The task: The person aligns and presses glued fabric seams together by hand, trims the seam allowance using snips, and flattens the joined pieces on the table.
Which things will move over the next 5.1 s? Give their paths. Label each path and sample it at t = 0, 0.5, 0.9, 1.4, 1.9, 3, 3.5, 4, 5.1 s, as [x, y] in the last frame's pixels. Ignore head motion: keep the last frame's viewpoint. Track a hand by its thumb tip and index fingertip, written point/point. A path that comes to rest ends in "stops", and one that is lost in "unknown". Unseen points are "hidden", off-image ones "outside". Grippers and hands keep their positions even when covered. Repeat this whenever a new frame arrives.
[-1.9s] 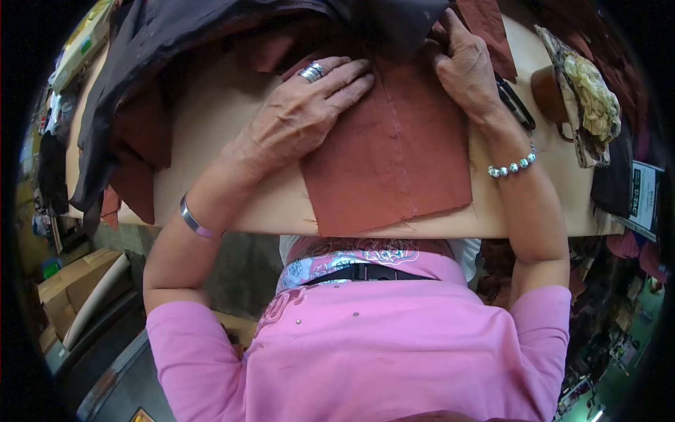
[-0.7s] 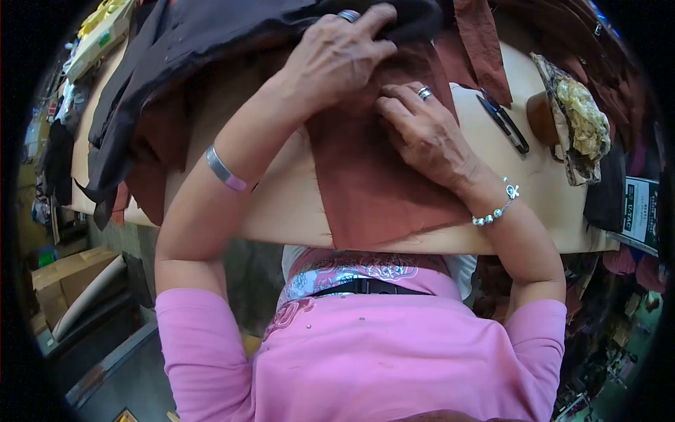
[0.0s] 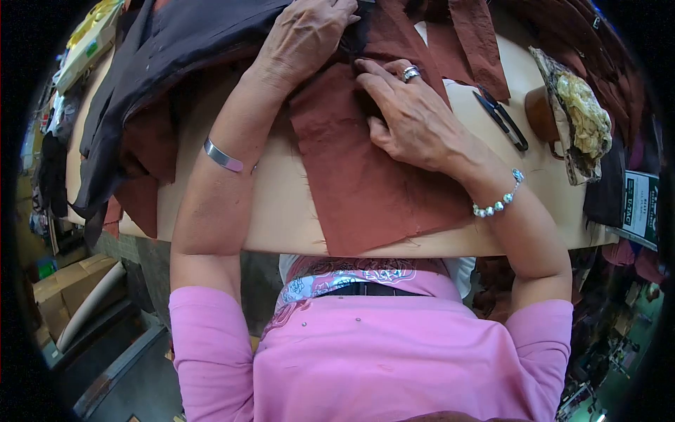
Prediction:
rust-brown and dark gray sewn garment: [343, 100] [342, 100] [366, 116] [377, 106] [371, 117] [376, 123] [383, 109] [371, 114] [354, 113]
flat lid with a lump of dried yellow glue: [576, 116] [576, 116] [576, 116] [576, 116] [576, 116] [611, 169] [564, 187] stops
left hand: [349, 16]/[340, 15] [354, 24]/[355, 9] [348, 80]/[360, 66] [367, 96]/[355, 72] [366, 100]/[360, 77] [368, 102]/[354, 62] [369, 104]/[354, 55] [363, 93]/[354, 41] [340, 77]/[346, 41]
right hand: [376, 113]/[365, 82] [360, 106]/[363, 76] [400, 190]/[387, 167] [401, 223]/[372, 198] [384, 47]/outside [619, 145]/[636, 144] [545, 139]/[560, 107] [560, 138]/[575, 128] [398, 130]/[368, 122]

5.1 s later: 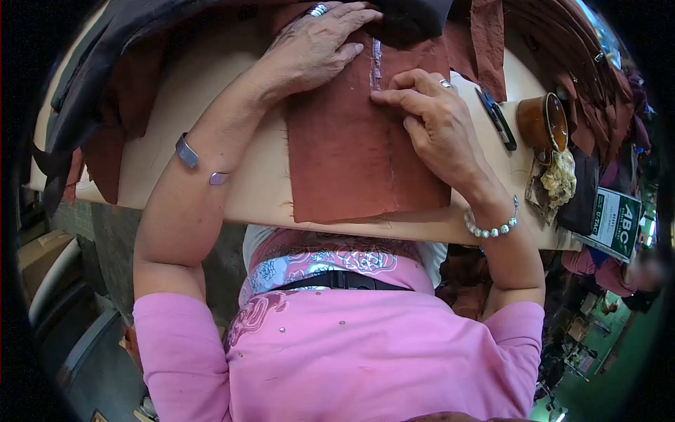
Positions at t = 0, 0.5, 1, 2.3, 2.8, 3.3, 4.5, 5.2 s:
rust-brown and dark gray sewn garment: [359, 84] [358, 87] [358, 94] [366, 74] [363, 78] [359, 80] [364, 101] [368, 84]
right hand: [407, 107]/[378, 93] [412, 124]/[388, 102] [413, 163]/[392, 138] [498, 106]/[494, 87] [404, 51]/[374, 34] [403, 125]/[376, 111] [404, 217]/[385, 197] [538, 148]/[549, 124]

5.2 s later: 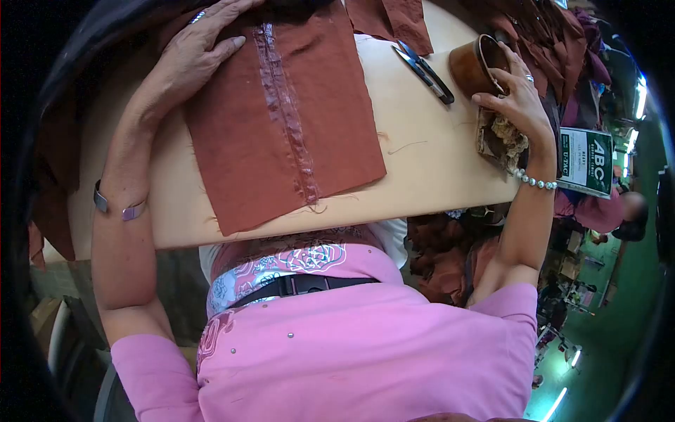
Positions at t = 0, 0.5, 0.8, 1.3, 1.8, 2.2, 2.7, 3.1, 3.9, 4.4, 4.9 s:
rust-brown and dark gray sewn garment: [269, 74] [269, 81] [264, 87] [265, 87] [265, 86] [265, 86] [247, 55] [152, 1] [244, 6] outside outside
right hand: [481, 96]/[490, 69] [450, 111]/[448, 90] [314, 126]/[282, 119] [333, 189]/[303, 182] [324, 179]/[298, 161] [329, 202]/[301, 173] [290, 49]/[261, 40] unknown

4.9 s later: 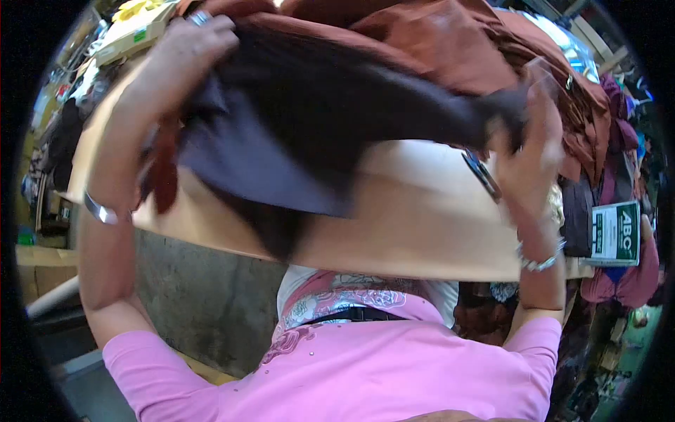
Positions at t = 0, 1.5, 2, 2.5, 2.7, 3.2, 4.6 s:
rust-brown and dark gray sewn garment: [337, 84] [306, 142] [325, 141] [317, 127] [318, 120] [328, 124] [340, 146]
left hand: [205, 48]/[219, 42] [285, 39]/[288, 53] [285, 158]/[299, 159] [312, 109]/[357, 107] [291, 106]/[344, 96] [338, 170]/[340, 148] [304, 136]/[311, 110]
right hand: [493, 118]/[520, 74] [346, 161]/[352, 95] [370, 148]/[366, 94] [355, 206]/[336, 145] [345, 227]/[321, 176] [382, 139]/[412, 82] [400, 121]/[416, 74]

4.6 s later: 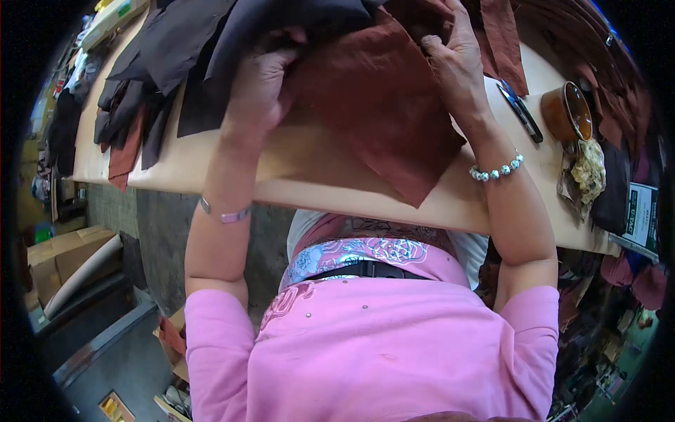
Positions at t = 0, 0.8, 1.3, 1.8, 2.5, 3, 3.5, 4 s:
rust-brown and dark gray sewn garment: [343, 63] [363, 64] [372, 76] [377, 88] [381, 84] [372, 76] [388, 71] [404, 82]
left hand: [295, 53]/[302, 23] [344, 64]/[348, 47] [303, 81]/[300, 47] [327, 105]/[344, 69] [380, 72]/[380, 55] [282, 3]/[294, 2] [403, 104]/[392, 59] [412, 146]/[438, 131]
right hand: [419, 35]/outside [431, 32]/outside [448, 42]/outside [431, 45]/outside [438, 35]/outside [424, 49]/outside [443, 35]/outside [475, 89]/[490, 34]

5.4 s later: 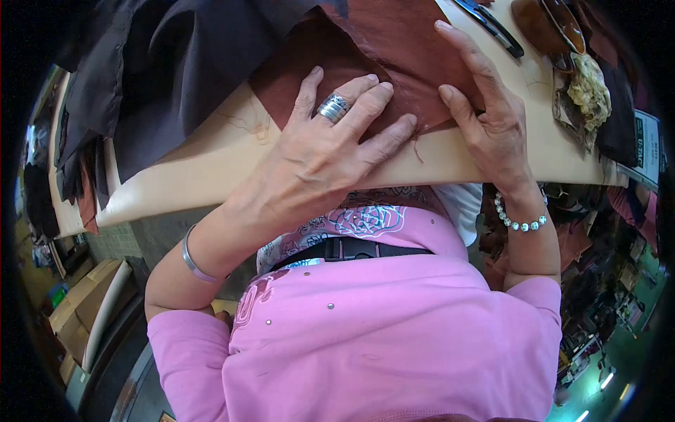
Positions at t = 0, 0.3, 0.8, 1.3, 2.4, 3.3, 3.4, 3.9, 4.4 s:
rust-brown and dark gray sewn garment: [322, 37] [319, 33] [318, 36] [337, 57] [330, 44] [334, 52] [337, 53] [325, 37] [320, 42]
left hand: [356, 150]/[410, 120] [359, 141]/[403, 108] [353, 141]/[406, 114] [341, 144]/[382, 114] [329, 127]/[380, 93] [338, 117]/[378, 83] [339, 117]/[378, 83] [321, 88]/[354, 57] [312, 89]/[346, 58]
right hand: [443, 87]/[442, 29] [454, 60]/outside [461, 59]/outside [453, 62]/outside [428, 37]/outside [403, 185]/[387, 159] [404, 188]/[389, 163] [428, 12]/outside outside

